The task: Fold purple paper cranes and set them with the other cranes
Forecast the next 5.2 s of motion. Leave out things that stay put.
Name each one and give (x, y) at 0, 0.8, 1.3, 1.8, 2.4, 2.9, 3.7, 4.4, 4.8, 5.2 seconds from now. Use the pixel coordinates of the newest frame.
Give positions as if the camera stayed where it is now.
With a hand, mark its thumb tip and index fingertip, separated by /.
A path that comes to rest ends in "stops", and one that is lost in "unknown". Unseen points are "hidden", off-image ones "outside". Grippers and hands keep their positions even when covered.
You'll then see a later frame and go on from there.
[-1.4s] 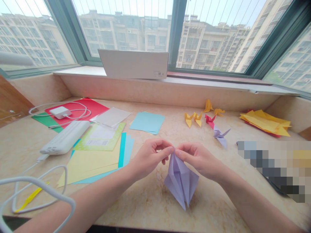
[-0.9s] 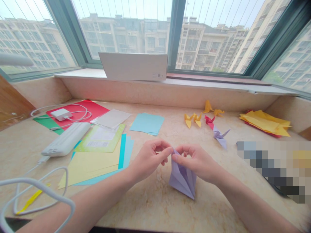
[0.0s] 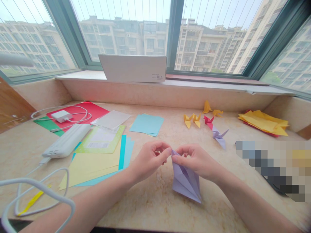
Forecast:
partly folded purple origami paper: (186, 179) (185, 178) (185, 179) (185, 180) (185, 179) (183, 178) (177, 152) (174, 149) (175, 147) (176, 144)
left hand: (173, 151)/(173, 156) (172, 150)/(171, 154) (173, 150)/(173, 156) (170, 147)/(171, 152) (169, 147)/(169, 155) (172, 149)/(171, 155) (181, 157)/(178, 148) (182, 157)/(178, 151) (180, 158)/(176, 151) (178, 153)/(176, 147)
right hand: (172, 158)/(173, 163) (173, 153)/(174, 163) (173, 157)/(174, 162) (173, 159)/(173, 163) (172, 158)/(173, 162) (172, 159)/(173, 163) (180, 139)/(176, 139) (179, 137)/(178, 137) (180, 135)/(180, 137) (191, 130)/(182, 129)

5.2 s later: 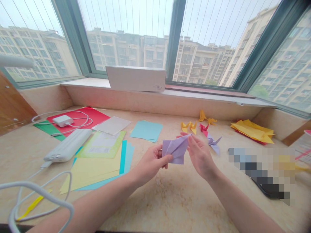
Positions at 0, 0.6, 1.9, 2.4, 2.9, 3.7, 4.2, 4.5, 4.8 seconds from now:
left hand: (177, 157)/(175, 152) (174, 152)/(174, 157) (175, 153)/(175, 153) (172, 147)/(174, 154) (172, 150)/(175, 155) (169, 149)/(168, 135) stops
right hand: (188, 136)/(180, 135) (189, 135)/(183, 136) (185, 138)/(183, 139) (183, 139)/(179, 143) (183, 139)/(180, 139) (188, 138)/(183, 139) stops

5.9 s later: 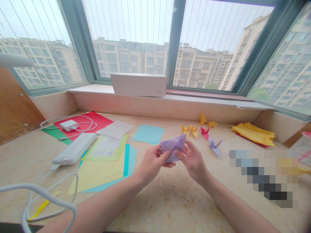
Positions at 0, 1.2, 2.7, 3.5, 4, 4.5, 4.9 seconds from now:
partly folded purple origami paper: (173, 148) (172, 155) (175, 152) (173, 172) (181, 184) (181, 176) (182, 177)
left hand: (174, 151)/(174, 148) (170, 146)/(175, 155) (174, 163)/(174, 153) (172, 152)/(175, 147) (178, 157)/(178, 159) (176, 155)/(173, 158) (177, 155)/(173, 158)
right hand: (175, 153)/(176, 141) (176, 158)/(169, 153) (184, 140)/(181, 145) (179, 153)/(176, 158) (176, 159)/(176, 165) (176, 155)/(176, 162) (175, 156)/(175, 161)

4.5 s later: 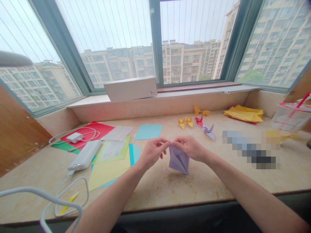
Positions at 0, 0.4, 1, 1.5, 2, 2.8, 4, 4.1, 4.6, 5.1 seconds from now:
partly folded purple origami paper: (179, 159) (179, 160) (181, 161) (179, 161) (181, 162) (181, 137) (167, 139) stops
left hand: (171, 143)/(171, 146) (172, 143)/(171, 146) (172, 143)/(170, 145) (171, 143)/(169, 147) (170, 141)/(169, 147) (168, 137)/(173, 146) (169, 139)/(172, 139) stops
right hand: (171, 143)/(173, 149) (171, 143)/(172, 149) (172, 144)/(173, 150) (170, 147)/(171, 151) (171, 148)/(173, 152) (177, 136)/(176, 136) (175, 140)/(170, 136) (175, 140)/(170, 137) (174, 141)/(171, 134) (175, 139)/(172, 131)

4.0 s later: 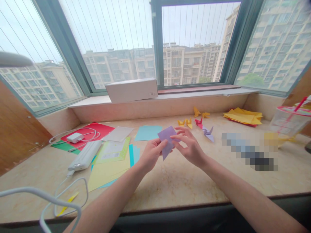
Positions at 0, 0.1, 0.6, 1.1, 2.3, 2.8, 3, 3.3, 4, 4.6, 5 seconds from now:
partly folded purple origami paper: (167, 140) (167, 141) (166, 140) (167, 141) (167, 134) (164, 135) (165, 139) (164, 146) (166, 160) stops
left hand: (169, 140)/(172, 141) (169, 140)/(172, 142) (167, 139)/(170, 138) (168, 140)/(171, 140) (172, 144)/(172, 135) (161, 136)/(160, 133) (166, 138)/(164, 136) (167, 143)/(165, 141) (163, 154)/(166, 156) (161, 178)/(168, 173) (161, 178)/(168, 174)
right hand: (175, 142)/(170, 138) (174, 142)/(170, 139) (174, 143)/(171, 136) (175, 141)/(172, 132) (171, 145)/(168, 142) (174, 143)/(169, 138) (173, 145)/(169, 141) (173, 152)/(166, 150) (173, 164)/(171, 166) (175, 165)/(174, 168) (172, 160)/(174, 163)

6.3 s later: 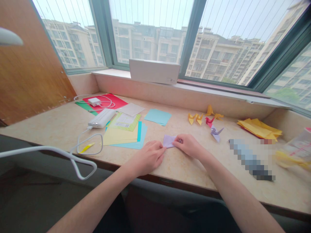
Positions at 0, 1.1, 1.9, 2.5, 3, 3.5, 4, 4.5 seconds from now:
partly folded purple origami paper: (169, 141) (175, 140) (178, 133) (177, 132) (176, 134) (180, 137) (183, 142) (181, 139)
left hand: (165, 155)/(168, 153) (172, 153)/(171, 148) (174, 124)/(174, 133) (173, 126)/(174, 129) (172, 125)/(175, 129) (171, 124)/(173, 136) (176, 135)/(176, 142) (174, 133)/(174, 139)
right hand: (174, 143)/(175, 145) (174, 143)/(172, 135) (175, 132)/(172, 131) (175, 132)/(174, 128) (178, 132)/(173, 128) (181, 137)/(176, 134) (184, 139)/(180, 140) (181, 136)/(179, 134)

